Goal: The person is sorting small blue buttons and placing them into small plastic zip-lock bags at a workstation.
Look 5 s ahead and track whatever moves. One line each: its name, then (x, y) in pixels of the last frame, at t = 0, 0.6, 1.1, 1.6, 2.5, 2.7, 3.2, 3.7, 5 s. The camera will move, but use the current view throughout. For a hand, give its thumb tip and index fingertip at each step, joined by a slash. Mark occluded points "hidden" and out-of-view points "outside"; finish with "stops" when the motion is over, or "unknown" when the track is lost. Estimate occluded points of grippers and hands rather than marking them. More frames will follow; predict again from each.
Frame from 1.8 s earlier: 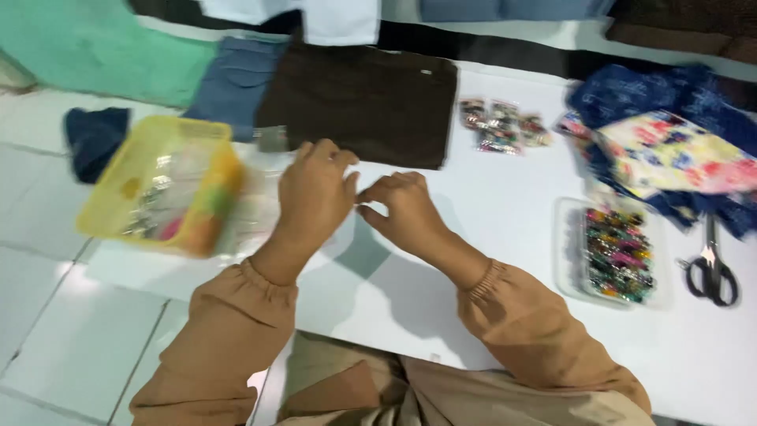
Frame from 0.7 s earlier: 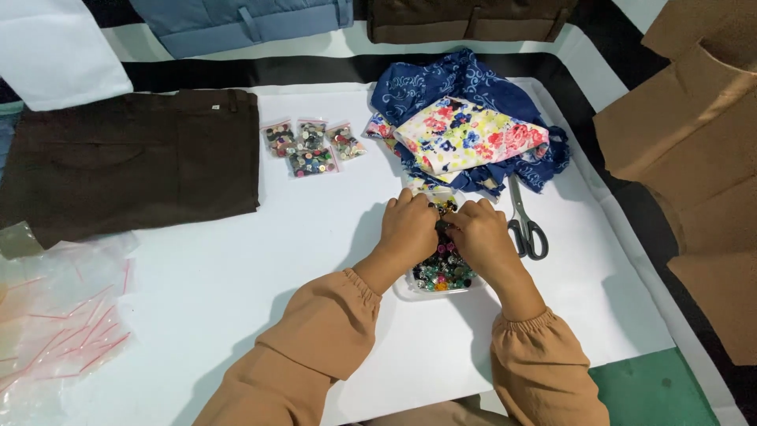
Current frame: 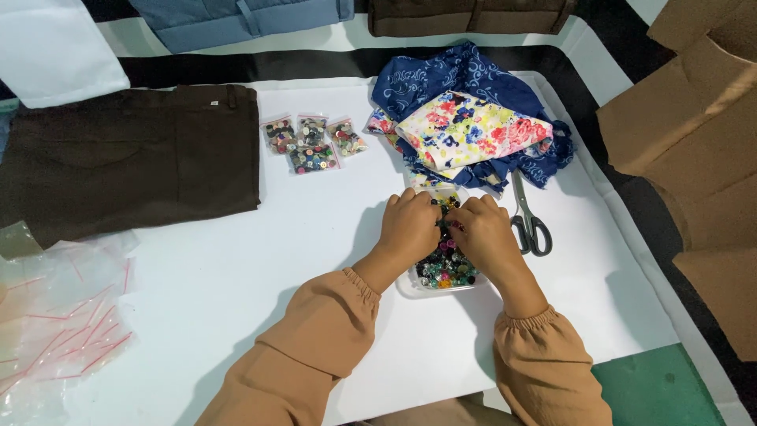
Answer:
small turquoise button: hidden hidden (315, 252) (292, 245) stops
left hand: (434, 224)/(435, 220) (420, 226)/(413, 218) (292, 257)/(285, 259) (284, 255)/(278, 243) (398, 270)/(404, 260) (434, 276)/(433, 261) (434, 247)/(436, 231) (441, 249)/(447, 235) (445, 253)/(451, 243)
right hand: (454, 229)/(450, 220) (438, 220)/(436, 211) (322, 253)/(315, 245) (303, 249)/(294, 239) (465, 243)/(455, 233) (472, 274)/(462, 250) (457, 238)/(449, 220) (473, 240)/(462, 226) (471, 259)/(459, 244)

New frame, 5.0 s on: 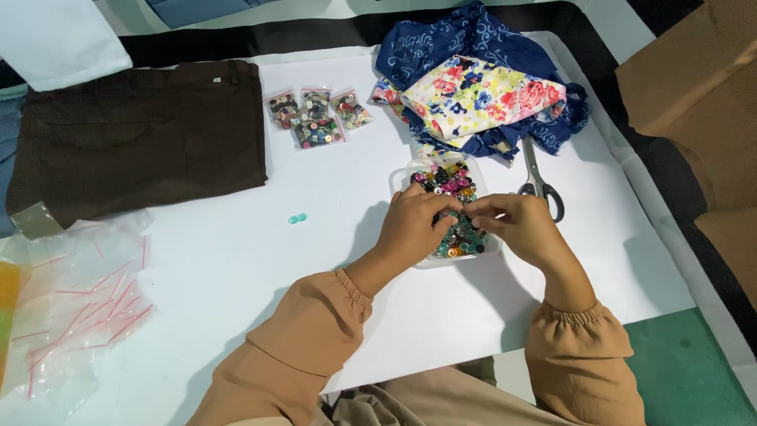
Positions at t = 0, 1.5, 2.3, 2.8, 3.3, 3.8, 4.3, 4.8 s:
small turquoise button: hidden hidden hidden hidden hidden (384, 219) (275, 247) (285, 241)
small turquoise button: hidden hidden hidden hidden hidden (415, 201) (309, 237) (298, 237)
left hand: (452, 220)/(457, 210) (291, 237)/(283, 232) (433, 208)/(436, 203) (435, 209)/(435, 202) (440, 211)/(440, 201) (386, 226)/(382, 215) (277, 252)/(271, 249) (286, 248)/(283, 238)
right hand: (477, 224)/(466, 210) (309, 235)/(303, 229) (472, 224)/(465, 217) (467, 223)/(462, 214) (465, 221)/(459, 209) (421, 212)/(419, 196) (316, 242)/(317, 236) (311, 240)/(313, 237)

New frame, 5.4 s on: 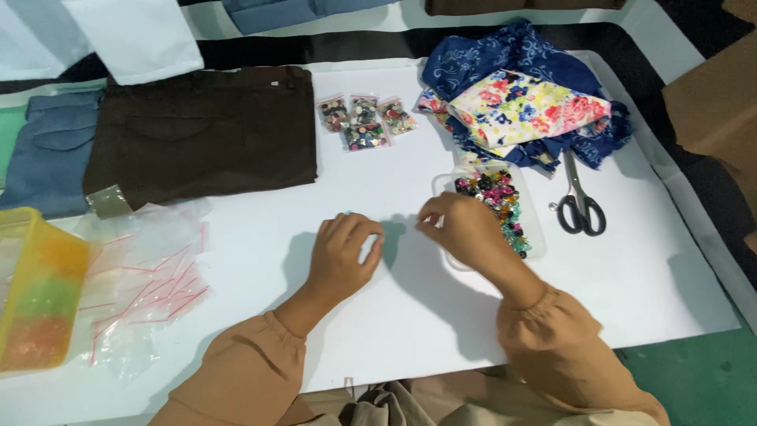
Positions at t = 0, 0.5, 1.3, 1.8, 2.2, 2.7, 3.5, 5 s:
small turquoise button: hidden hidden hidden hidden (481, 220) (342, 225) (341, 241) (341, 238)
small turquoise button: hidden hidden hidden hidden (516, 204) (387, 217) (353, 238) (351, 233)
left hand: (379, 239)/(380, 236) (499, 233)/(504, 227) (492, 225)/(494, 225) (499, 226)/(500, 218) (486, 222)/(488, 215) (340, 229)/(341, 223) (336, 248)/(336, 239) (172, 244)/(174, 237)
right hand: (423, 227)/(420, 220) (526, 231)/(517, 222) (525, 223)/(519, 215) (525, 224)/(519, 212) (522, 211)/(521, 197) (393, 223)/(389, 212) (355, 243)/(354, 233) (196, 230)/(170, 222)

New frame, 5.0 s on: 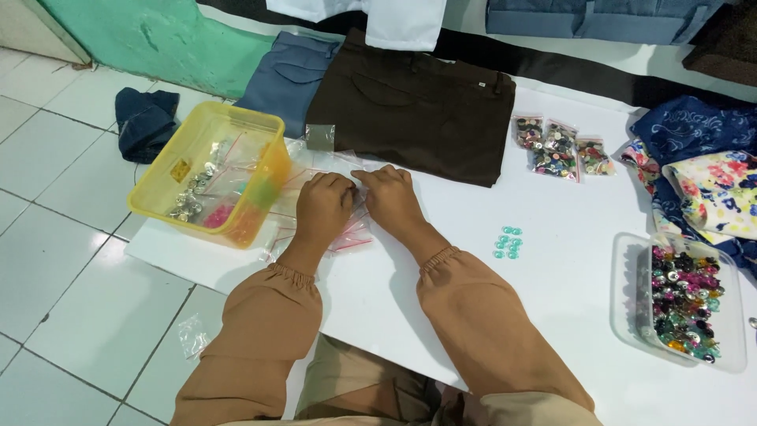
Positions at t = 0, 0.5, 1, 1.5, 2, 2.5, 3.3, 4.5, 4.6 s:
small clear zip-lock bag: hidden (361, 187) (405, 179) (498, 167) (489, 193) (498, 211) (488, 195) (494, 207) (496, 209)
left hand: (346, 194)/(351, 188) (348, 181)/(349, 178) (381, 198)/(380, 174) (500, 159)/(495, 160) (486, 195)/(474, 194) (513, 235)/(503, 211) (501, 212)/(496, 177) (508, 222)/(508, 190) (508, 224)/(510, 192)
right hand: (372, 191)/(356, 175) (374, 187)/(366, 177) (422, 170)/(420, 163) (512, 180)/(514, 173) (505, 201)/(507, 180) (506, 216)/(503, 204) (517, 255)/(512, 249) (510, 259)/(506, 252) (519, 250)/(513, 243)

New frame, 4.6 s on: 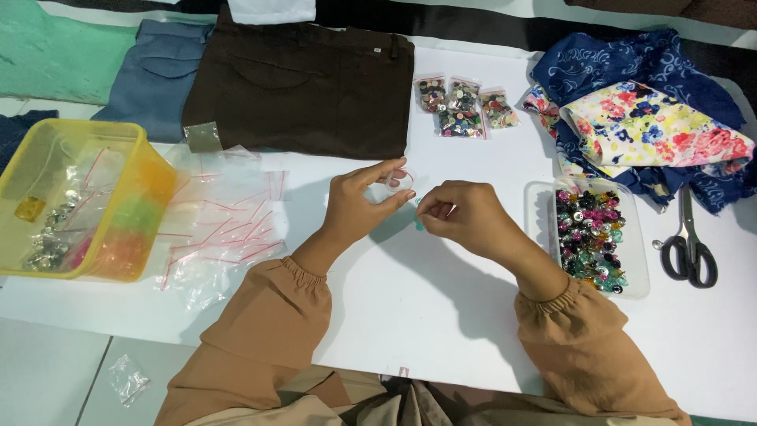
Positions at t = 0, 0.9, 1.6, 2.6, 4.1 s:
left hand: (411, 194)/(406, 160) (424, 208)/(420, 170) (415, 201)/(407, 168) (424, 205)/(417, 166) (416, 198)/(411, 164)
right hand: (426, 220)/(420, 212) (430, 196)/(427, 183) (441, 212)/(430, 204) (433, 189)/(429, 177) (439, 195)/(434, 182)

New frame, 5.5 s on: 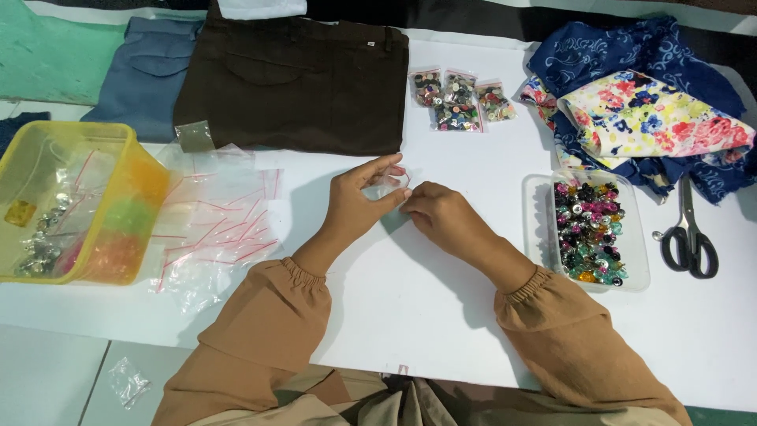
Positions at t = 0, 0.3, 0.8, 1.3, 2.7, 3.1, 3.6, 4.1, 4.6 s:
small clear zip-lock bag: (389, 183) (391, 183) (398, 195) (394, 201) (47, 201) (84, 216) (83, 206) hidden hidden
left hand: (407, 192)/(401, 157) (409, 194)/(401, 158) (419, 208)/(413, 166) (411, 192)/(403, 160) outside (76, 227)/(78, 221) (80, 236)/(85, 229) (278, 191)/(278, 177) (557, 225)/(561, 214)
right hand: (414, 214)/(403, 208) (415, 216)/(407, 212) (417, 186)/(409, 176) (400, 200)/(406, 175) (75, 187)/(54, 157) (123, 222)/(122, 203) (111, 213)/(113, 214) (299, 207)/(294, 198) (597, 213)/(593, 199)

